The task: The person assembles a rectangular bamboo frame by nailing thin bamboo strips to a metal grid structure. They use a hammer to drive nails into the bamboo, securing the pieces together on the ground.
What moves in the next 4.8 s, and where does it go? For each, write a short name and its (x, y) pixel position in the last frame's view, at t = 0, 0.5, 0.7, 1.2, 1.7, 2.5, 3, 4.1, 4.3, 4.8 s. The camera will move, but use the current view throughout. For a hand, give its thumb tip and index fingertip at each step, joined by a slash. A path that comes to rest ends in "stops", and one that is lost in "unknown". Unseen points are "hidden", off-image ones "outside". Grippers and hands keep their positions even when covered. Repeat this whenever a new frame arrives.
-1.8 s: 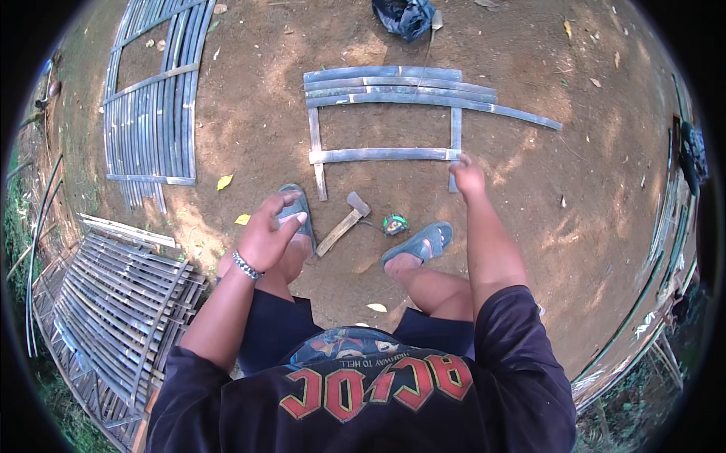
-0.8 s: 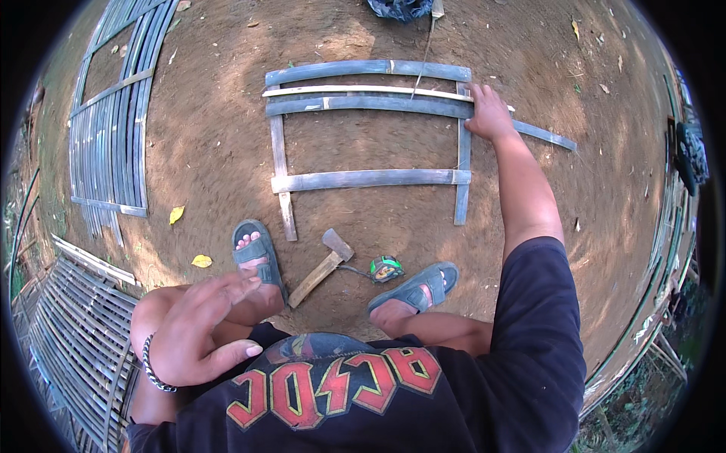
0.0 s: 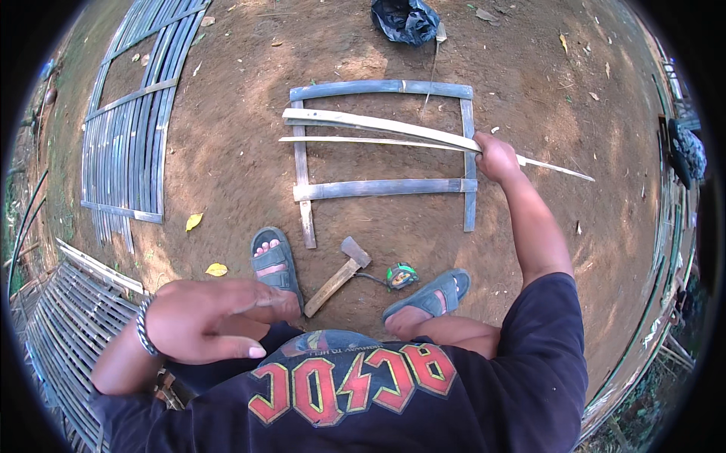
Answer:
grey bamboo strip: (386, 126) (335, 129) (332, 135) (334, 198) (367, 167) (344, 141) (305, 103) (377, 107) (384, 132) (386, 104)
mottled green-grey bamboo strip: (397, 133) (359, 134) (356, 140) (329, 211) (319, 216) stops
long bamboo strip with pale underside: (431, 145) (406, 159) (395, 161) (363, 206) (410, 202) stops
left hand: (261, 349)/(276, 298) (326, 179)/(342, 140) (319, 168)/(335, 124) (297, 213)/(290, 216) (306, 182)/(304, 185) (255, 108)/(267, 133) (227, 51)/(245, 45) (363, 117)/(378, 103) (370, 141)/(388, 129) (372, 113)/(387, 103)
right hand: (481, 156)/(477, 145) (448, 184)/(442, 169) (424, 184)/(418, 167) (376, 203)/(379, 190) (418, 166)/(419, 159) (487, 165)/(489, 164) (398, 216)/(402, 212) (357, 212)/(362, 209) (348, 221)/(355, 217) (348, 205)/(354, 202)

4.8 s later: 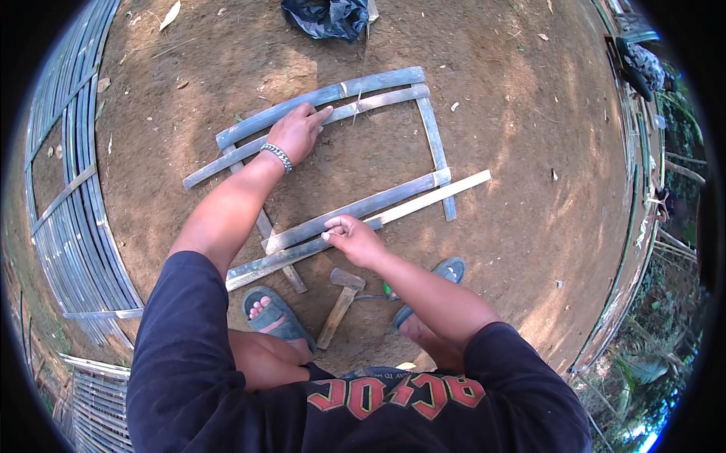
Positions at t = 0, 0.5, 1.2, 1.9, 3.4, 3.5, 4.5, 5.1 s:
grey bamboo strip: (329, 116) (312, 122) (311, 122) (305, 124) (289, 141) (283, 142) (297, 135) (297, 135)
black plastic bag of nails: (326, 17) (326, 17) (326, 17) (326, 17) (326, 17) (326, 17) (324, 16) (341, 45)
left hand: (315, 128)/(328, 111) (294, 142)/(294, 120) (277, 144)/(277, 126) (280, 142)/(279, 125) (359, 76)/(356, 51) (357, 56)/(350, 34) (311, 56)/(311, 50) (307, 50)/(328, 27)
right hand: (323, 237)/(327, 228) (368, 168)/(371, 163) (419, 93)/(429, 88) (423, 93)/(432, 88) (411, 68)/(427, 55) (412, 68)/(427, 55) (409, 67)/(421, 58) (410, 65)/(420, 58)

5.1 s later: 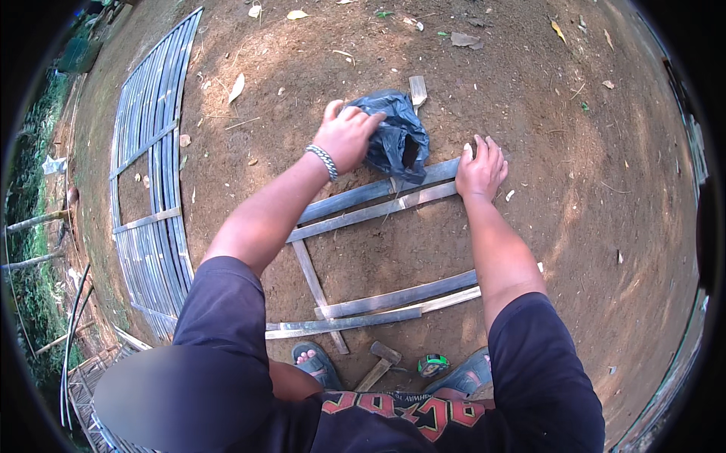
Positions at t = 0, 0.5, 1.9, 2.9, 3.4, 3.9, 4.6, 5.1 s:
grey bamboo strip: (357, 216) (357, 216) (357, 216) (293, 235) (453, 171) (451, 170) stops
small metal nail: hidden hidden hidden hidden hidden (492, 191) (468, 180) (468, 180)
left hand: (358, 142)/(376, 116) (427, 221)/(445, 205) (459, 167)/(453, 140) (452, 167)/(449, 139) (446, 176)/(457, 148) (446, 182)/(456, 172) (454, 187)/(460, 172) (456, 186)/(460, 172)
right hand: (466, 147)/(477, 136) (466, 147)/(478, 136) (385, 132)/(381, 130) (462, 197)/(466, 192) (457, 198)/(458, 190) (489, 192)/(488, 189) (470, 181)/(473, 179) (471, 182)/(473, 179)

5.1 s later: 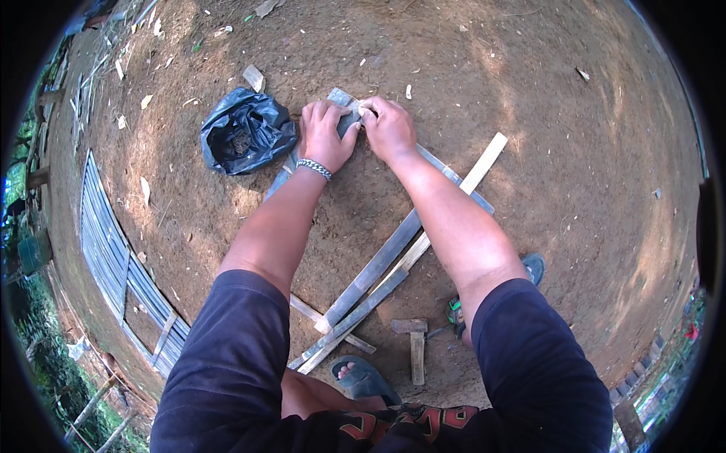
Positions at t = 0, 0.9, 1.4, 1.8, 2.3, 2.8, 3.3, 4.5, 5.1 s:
grey bamboo strip: (348, 120) (350, 114) (353, 112) (356, 110) (359, 107) (362, 108) (364, 107) (235, 293) (234, 292)
wooden-handled hatchet hammer: (416, 349) (416, 349) (416, 349) (416, 349) (418, 346) (426, 360) (410, 234) (378, 132) (379, 128)
left hand: (353, 126)/(346, 110) (357, 116)/(348, 107) (353, 103)/(348, 98) (353, 109)/(348, 107) (357, 107)/(350, 104) stops
right hand: (364, 111)/(364, 106) (361, 108)/(361, 103) (361, 108)/(368, 90) (418, 348)/(432, 334) (412, 365)/(427, 355) (419, 384)/(427, 370) (403, 272)/(406, 250) (403, 168)/(404, 133) (403, 167)/(405, 135)

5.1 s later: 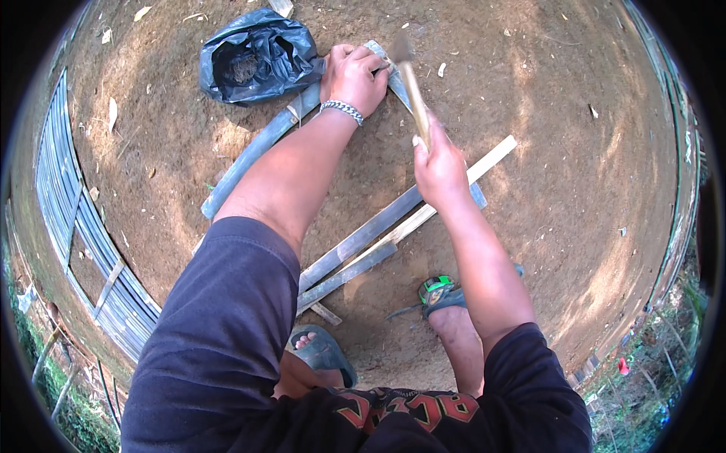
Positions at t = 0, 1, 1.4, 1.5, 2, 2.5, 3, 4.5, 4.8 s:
grey bamboo strip: (198, 243) (211, 235) (212, 233) (213, 230) (214, 230) (227, 213) (251, 189) (282, 152) (282, 152)
wooden-handled hatchet hammer: (413, 94) (434, 84) (424, 91) (416, 92) (457, 90) (416, 101) (420, 82) (514, 176) (456, 209)
left hand: (387, 70)/(382, 68) (366, 67)/(365, 40) (366, 67)/(365, 39) (366, 66)/(366, 39) (366, 67)/(365, 39) (366, 66)/(366, 39) (366, 67)/(366, 39) (369, 72)/(367, 50) (282, 251)/(281, 231)
right hand: (420, 139)/(431, 109) (422, 134)/(439, 99) (418, 145)/(435, 116) (417, 142)/(436, 113) (419, 139)/(445, 107) (425, 142)/(437, 118) (423, 133)/(435, 114) (474, 188)/(484, 187) (419, 229)/(435, 226)

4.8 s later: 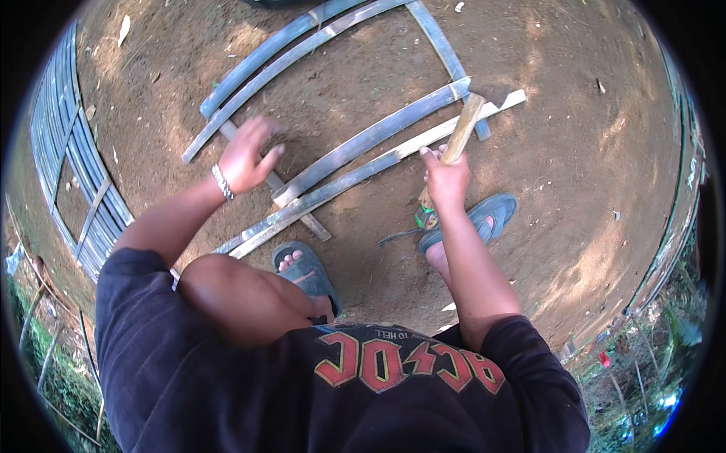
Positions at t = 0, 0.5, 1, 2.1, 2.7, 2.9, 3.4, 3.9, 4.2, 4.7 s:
mottled green-grey bamboo strip: (304, 204) (307, 205) (186, 186) (270, 118) (301, 79) (302, 75) (309, 73) (309, 74) (303, 79) (300, 80)
wooden-handled hatchet hammer: (464, 128) (430, 132) (425, 129) (432, 44) (454, 3) (452, 0) outside (456, 0) outside outside
left hand: (282, 149)/(284, 128) (267, 236)/(261, 224) (189, 180)/(194, 162) (248, 155)/(237, 139) (244, 133)/(240, 117) (244, 132)/(241, 115) (256, 128)/(255, 109) (258, 126)/(256, 107) (259, 125)/(255, 108) (236, 148)/(225, 136)
right hand: (424, 150)/(439, 151) (400, 162)/(413, 155) (395, 153)/(408, 147) (399, 61)/(413, 55) (425, 19)/(435, 14) (421, 19)/(432, 14) (428, 20)/(438, 14) (427, 21)/(439, 16) (424, 17)/(438, 18) (424, 14)/(439, 16)

